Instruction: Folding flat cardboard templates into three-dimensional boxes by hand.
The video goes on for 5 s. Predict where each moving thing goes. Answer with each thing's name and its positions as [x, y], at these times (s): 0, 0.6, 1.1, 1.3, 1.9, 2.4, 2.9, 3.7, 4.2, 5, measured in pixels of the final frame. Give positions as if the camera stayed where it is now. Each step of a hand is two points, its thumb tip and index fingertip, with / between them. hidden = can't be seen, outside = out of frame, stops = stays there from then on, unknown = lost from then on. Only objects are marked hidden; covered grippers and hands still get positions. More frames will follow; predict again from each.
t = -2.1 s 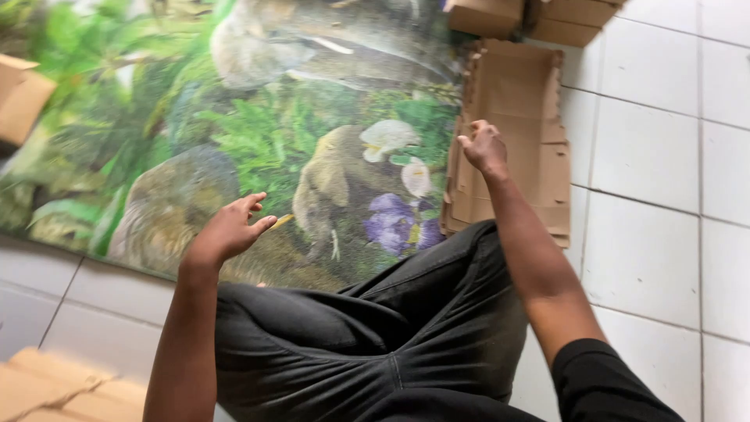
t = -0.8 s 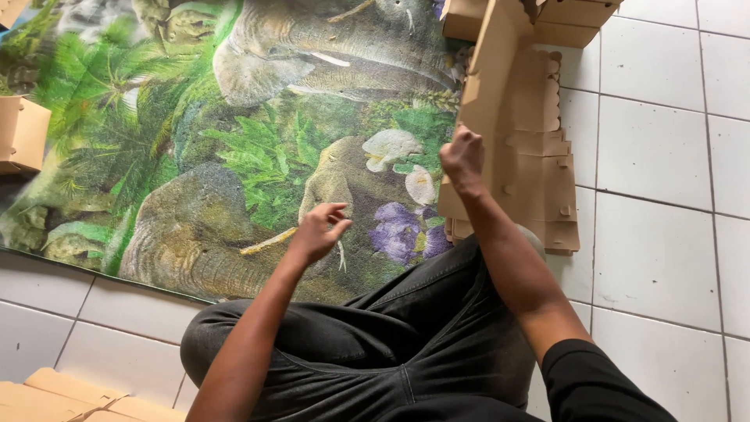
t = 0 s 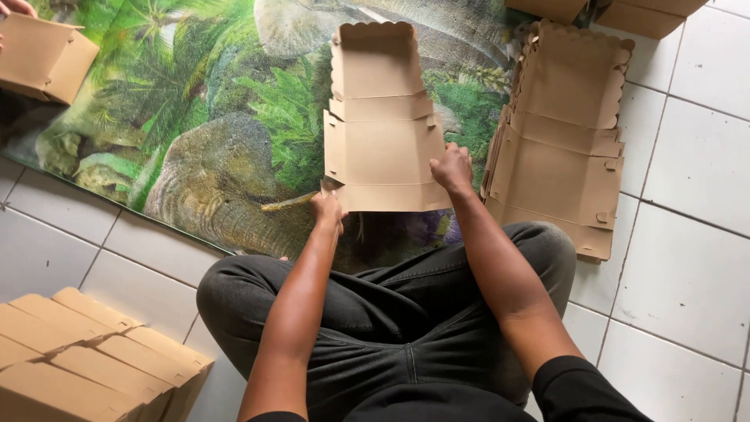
brown scalloped cardboard box template: [382, 121] [367, 125] [368, 124] [365, 124] [361, 121] [360, 121] [361, 119] [368, 121] [362, 117] [361, 115]
left hand: [332, 191]/[331, 192] [327, 196]/[323, 199] [371, 213]/[349, 184] [362, 240]/[351, 188] [341, 186]/[335, 184] [342, 188]/[308, 167] [393, 179]/[379, 145] [421, 199]/[419, 199] [388, 143]/[376, 147] [319, 183]/[312, 180]
right hand: [431, 161]/[447, 146] [422, 176]/[429, 169] [428, 179]/[422, 170] [431, 184]/[423, 172] [412, 170]/[417, 165] [412, 170]/[420, 151] [433, 131]/[438, 136] [430, 165]/[436, 160] [429, 160]/[441, 148] [329, 210]/[333, 209]

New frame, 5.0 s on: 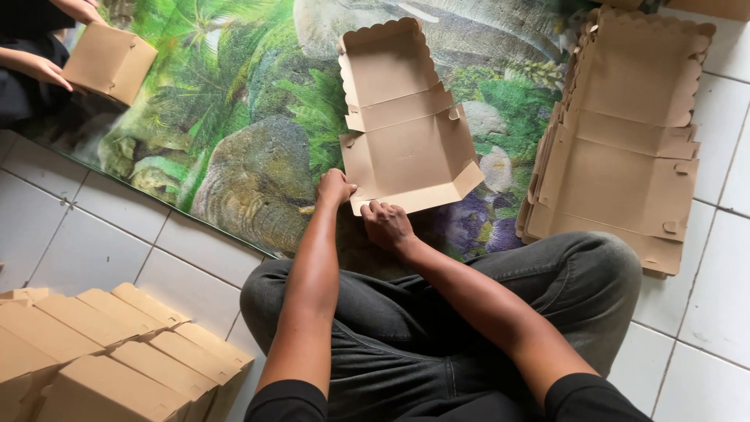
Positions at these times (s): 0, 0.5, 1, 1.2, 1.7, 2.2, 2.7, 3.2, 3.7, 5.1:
left hand: [356, 189]/[350, 186] [356, 195]/[356, 194] [449, 218]/[453, 205] [471, 210]/[478, 193] [439, 189]/[444, 170] [444, 184]/[445, 158] [443, 172]/[445, 172] [449, 174]/[443, 174] [450, 186]/[449, 176] [452, 187]/[453, 177]
right hand: [367, 218]/[371, 217] [376, 185]/[382, 186] [483, 133]/[487, 132] [510, 157]/[513, 152] [461, 170]/[473, 155] [455, 174]/[464, 159] [452, 178]/[460, 164] [449, 182]/[460, 165] [452, 183]/[467, 167] [463, 179]/[469, 168]

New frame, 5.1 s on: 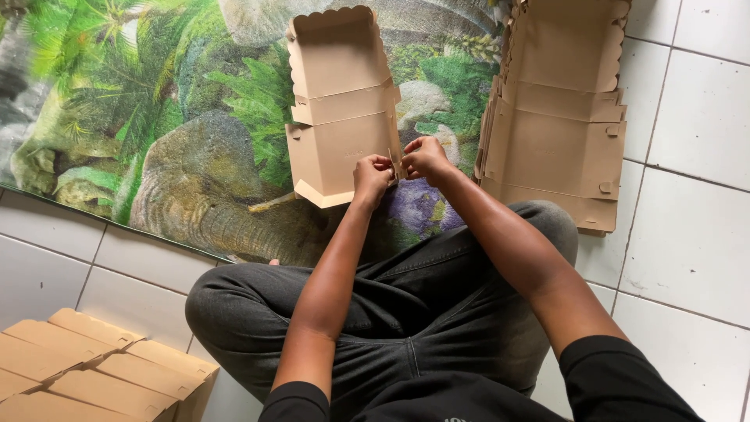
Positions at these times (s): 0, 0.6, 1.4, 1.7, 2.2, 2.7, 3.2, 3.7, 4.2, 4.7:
left hand: [392, 173]/[392, 163] [398, 172]/[397, 162] [392, 174]/[395, 163] [393, 176]/[396, 163] [395, 166]/[393, 158] [274, 189]/[267, 181] [311, 190]/[296, 179] [322, 193]/[321, 186] [328, 203]/[325, 192] [336, 200]/[327, 185]
right hand: [400, 165]/[406, 153] [397, 166]/[400, 157] [395, 159]/[396, 146] [396, 169]/[394, 127] [394, 166]/[402, 134] [407, 166]/[408, 150] [341, 176]/[344, 150] [328, 193]/[329, 181] [325, 191]/[329, 186] [328, 187]/[333, 184]

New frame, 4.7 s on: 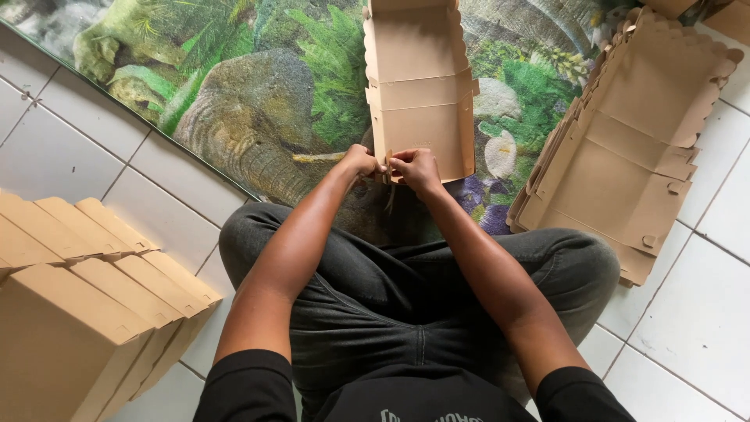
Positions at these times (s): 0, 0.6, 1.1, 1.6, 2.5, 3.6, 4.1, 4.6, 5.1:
left hand: [385, 175]/[379, 158] [387, 175]/[374, 161] [387, 177]/[374, 160] [384, 174]/[376, 164] [385, 169]/[379, 161] [388, 166]/[385, 163] [391, 167]/[380, 160] [393, 165]/[379, 150] [370, 165]/[382, 159]
right hand: [388, 160]/[391, 158] [387, 166]/[386, 162] [382, 169]/[386, 163] [384, 168]/[385, 161] [389, 172]/[387, 160] [386, 173]/[385, 163] [385, 177]/[383, 163] [385, 177]/[383, 167] [403, 161]/[405, 150]

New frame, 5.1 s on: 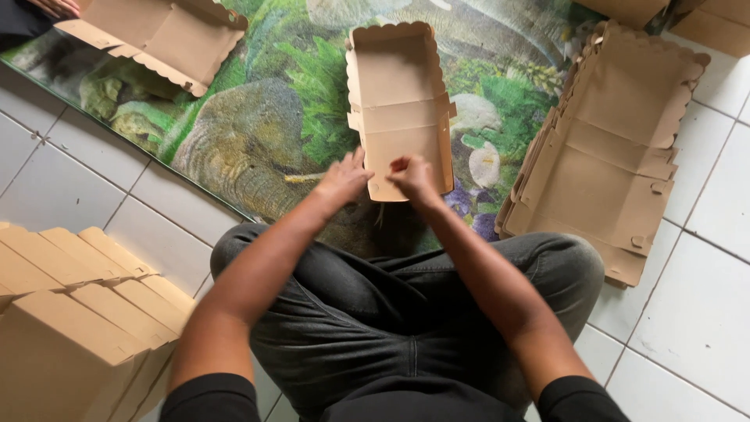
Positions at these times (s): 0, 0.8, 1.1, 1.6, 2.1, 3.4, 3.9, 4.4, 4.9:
brown scalloped cardboard box template: [400, 116] [400, 113] [398, 113] [397, 111] [403, 122] [416, 120] [414, 123] [417, 128] [425, 121]
left hand: [358, 184]/[370, 177] [373, 189]/[369, 192] [375, 187]/[371, 191] [374, 187]/[369, 192] [370, 188]/[365, 195] [465, 105]/[454, 97] [371, 148]/[357, 135] [372, 138]/[379, 126] [391, 118]/[388, 129]
right hand: [389, 178]/[391, 167] [461, 165]/[454, 157] [445, 172]/[451, 159] [450, 172]/[454, 165] [441, 187]/[448, 181] [454, 141]/[456, 136] [451, 143]/[475, 120] [459, 152]/[459, 124] [461, 155]/[467, 129]

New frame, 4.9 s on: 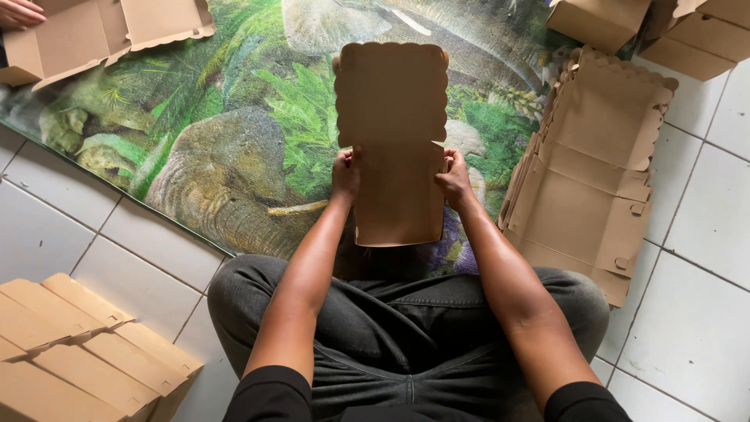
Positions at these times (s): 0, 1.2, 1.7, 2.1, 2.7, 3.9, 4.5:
brown scalloped cardboard box template: [395, 147] [390, 153] [387, 152] [385, 152] [388, 144] [388, 156] [387, 168]
left hand: [361, 145]/[360, 154] [354, 170]/[349, 139] [353, 175]/[345, 131] [352, 168]/[343, 132] [356, 145]/[346, 146] [360, 149]/[348, 135] [361, 155]/[349, 148]
right hand: [432, 180]/[437, 154] [440, 174]/[439, 133] [434, 174]/[425, 132] [432, 174]/[424, 131] [422, 169]/[428, 144] [408, 158]/[424, 146] [410, 161]/[420, 155]

